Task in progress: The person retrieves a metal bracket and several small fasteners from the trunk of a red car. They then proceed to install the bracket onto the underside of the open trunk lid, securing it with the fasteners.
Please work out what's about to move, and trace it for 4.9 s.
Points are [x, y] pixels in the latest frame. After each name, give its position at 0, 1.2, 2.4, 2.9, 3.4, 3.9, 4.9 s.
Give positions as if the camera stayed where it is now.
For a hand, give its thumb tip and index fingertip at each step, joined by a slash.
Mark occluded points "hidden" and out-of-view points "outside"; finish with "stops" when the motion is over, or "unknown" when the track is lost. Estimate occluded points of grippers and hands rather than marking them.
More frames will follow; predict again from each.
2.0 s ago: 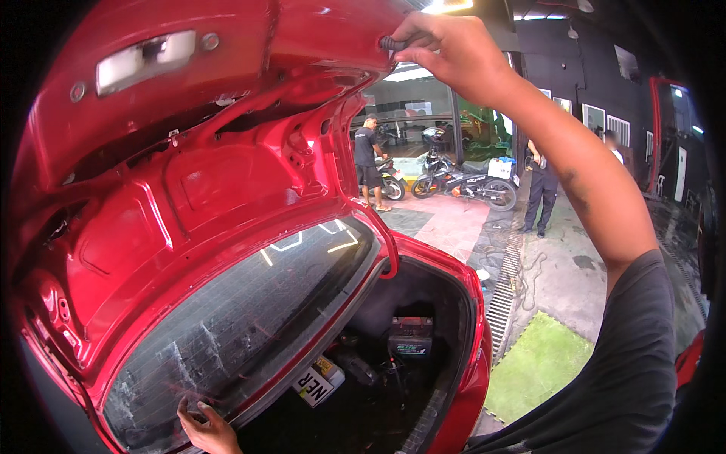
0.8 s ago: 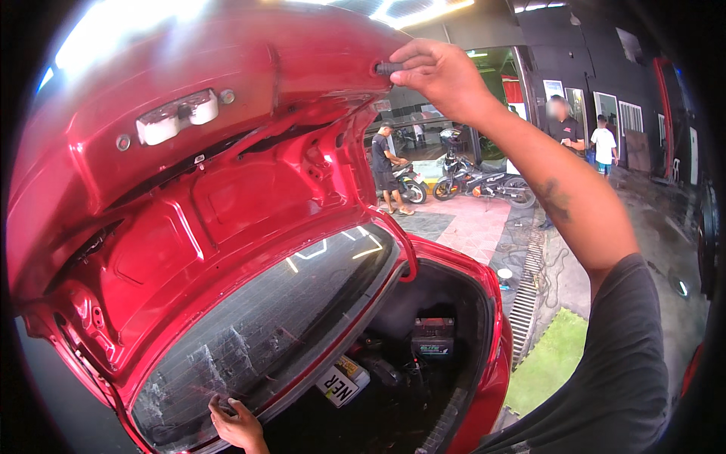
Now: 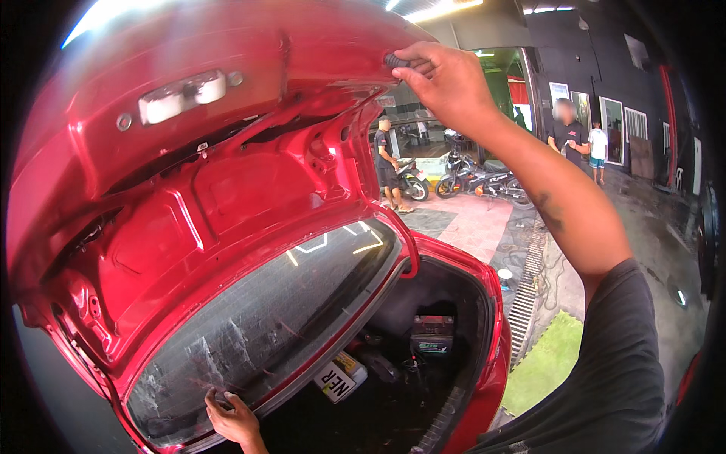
right hand: [397, 71]/[399, 57] [396, 53]/[399, 56] [400, 43]/[397, 67] [405, 68]/[412, 49] [397, 49]/[411, 66] [407, 60]/[423, 59] [401, 52]/[413, 58]

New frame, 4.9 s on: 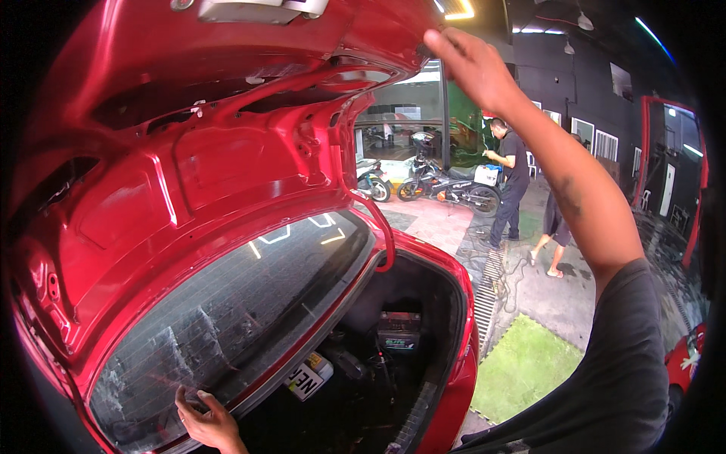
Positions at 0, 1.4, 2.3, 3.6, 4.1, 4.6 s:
black ribbed rubber bump stop: [429, 49] hidden hidden hidden [401, 53] [411, 55]
handful of black rubber bump stops: [197, 403] [219, 385] outside hidden hidden hidden
left hand: [197, 396]/[178, 389] [215, 383]/[201, 378] outside outside outside outside
right hand: [429, 45]/[435, 54] [456, 68]/[454, 52] [415, 52]/[431, 65] unknown

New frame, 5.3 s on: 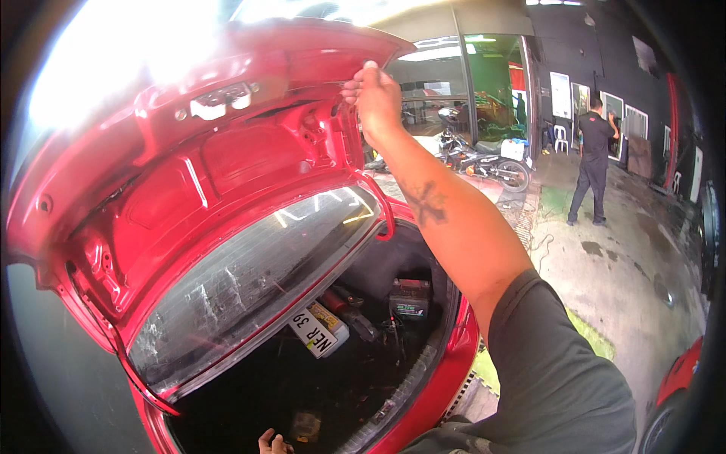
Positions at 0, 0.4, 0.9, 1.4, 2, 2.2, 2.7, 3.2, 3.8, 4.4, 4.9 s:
black ribbed rubber bump stop: hidden hidden hidden hidden hidden hidden hidden [405, 394] [427, 315] [446, 230] [415, 197]
handful of black rubber bump stops: hidden hidden hidden hidden hidden hidden [396, 420] [410, 411] [397, 416] [289, 321] [259, 301]
left hand: [282, 442]/[278, 434] [270, 425]/[261, 417] [287, 407]/[287, 403] outside outside outside [374, 418]/[386, 416] [382, 401]/[401, 395] [375, 404]/[389, 407] [269, 300]/[280, 314] [258, 289]/[259, 307]
right hand: [371, 63]/[353, 79] [358, 75]/[355, 75] [398, 269]/[392, 274] [455, 385]/[453, 389] [439, 396]/[438, 398] [447, 393]/[446, 393] [420, 398]/[414, 398] [407, 400]/[396, 395] [429, 312]/[424, 313] [446, 238]/[447, 225] [423, 193]/[415, 194]

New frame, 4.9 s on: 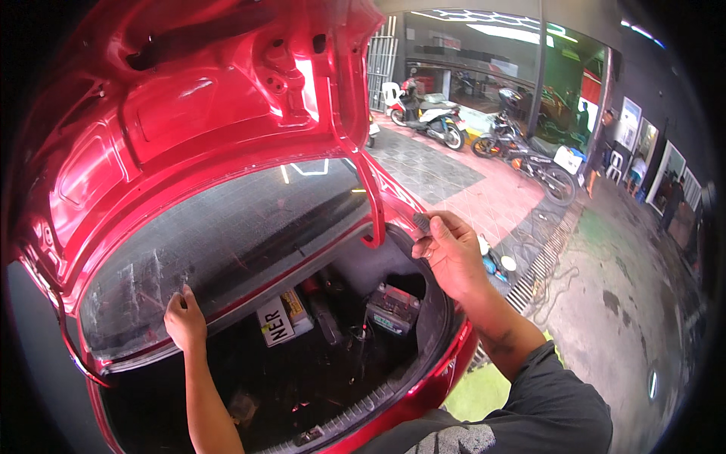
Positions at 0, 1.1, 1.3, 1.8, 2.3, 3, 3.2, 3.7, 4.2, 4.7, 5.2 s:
black ribbed rubber bump stop: [422, 222] [359, 52] stops
handful of black rubber bump stops: [184, 302] [185, 317] stops
left hand: [184, 288]/[185, 308] [187, 303]/[187, 324] stops
right hand: [438, 221]/[424, 215] [363, 57]/[368, 49] [362, 55]/[370, 50] [360, 48]/[373, 59] [362, 61]/[368, 49] [358, 62]/[367, 49] [361, 49]/[372, 53] [357, 58]/[371, 53] [356, 58]/[368, 49] [364, 51]/[376, 54] [362, 53]/[370, 54]

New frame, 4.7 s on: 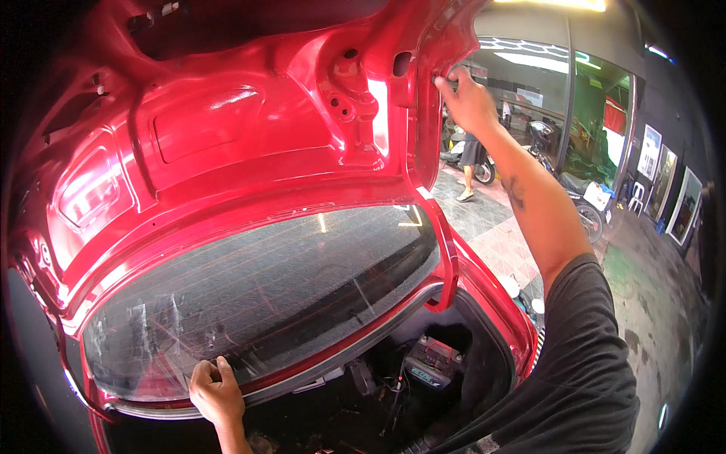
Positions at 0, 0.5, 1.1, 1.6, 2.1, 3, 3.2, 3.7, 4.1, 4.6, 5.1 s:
handful of black rubber bump stops: [216, 375] [214, 377] [216, 375] [217, 375] [214, 375] [210, 367] [202, 368] outside outside hidden hidden
left hand: [216, 361]/[215, 383] [215, 361]/[213, 384] [216, 360]/[215, 383] [217, 361]/[215, 384] [218, 361]/[217, 382] [213, 355]/[213, 377] [205, 355]/[204, 374] outside outside outside unknown
right hand: [443, 79]/[453, 85] [441, 81]/[446, 84] [442, 73]/[436, 93] [433, 85]/[446, 84] [445, 78]/[453, 80] [457, 130]/[456, 139] [432, 399]/[437, 392] outside outside unknown

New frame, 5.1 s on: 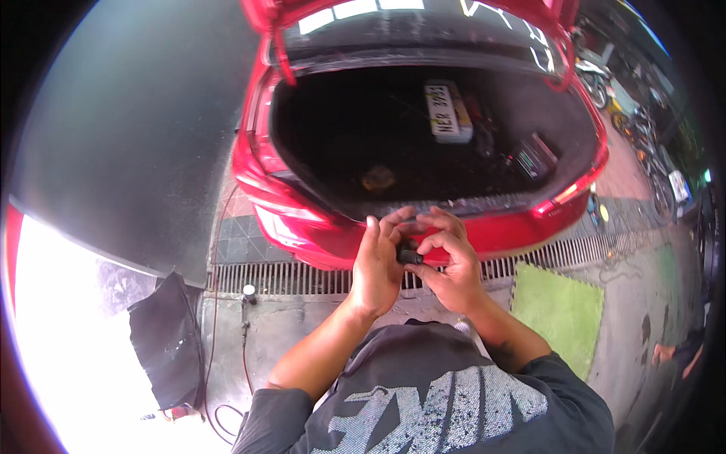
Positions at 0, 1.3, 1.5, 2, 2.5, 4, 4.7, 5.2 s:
black ribbed rubber bump stop: [411, 258] [280, 140] [267, 123] [253, 15] [239, 7] outside outside hidden
left hand: [372, 218]/[411, 212] [270, 146]/[271, 133] [260, 129]/[262, 117] [271, 105]/[278, 99] [269, 101]/[277, 96] [266, 101]/[273, 96] stops
right hand: [410, 266]/[423, 252] [284, 149]/[283, 135] [270, 132]/[268, 118] [252, 21]/[255, 10] [240, 10]/[240, 3] outside outside outside

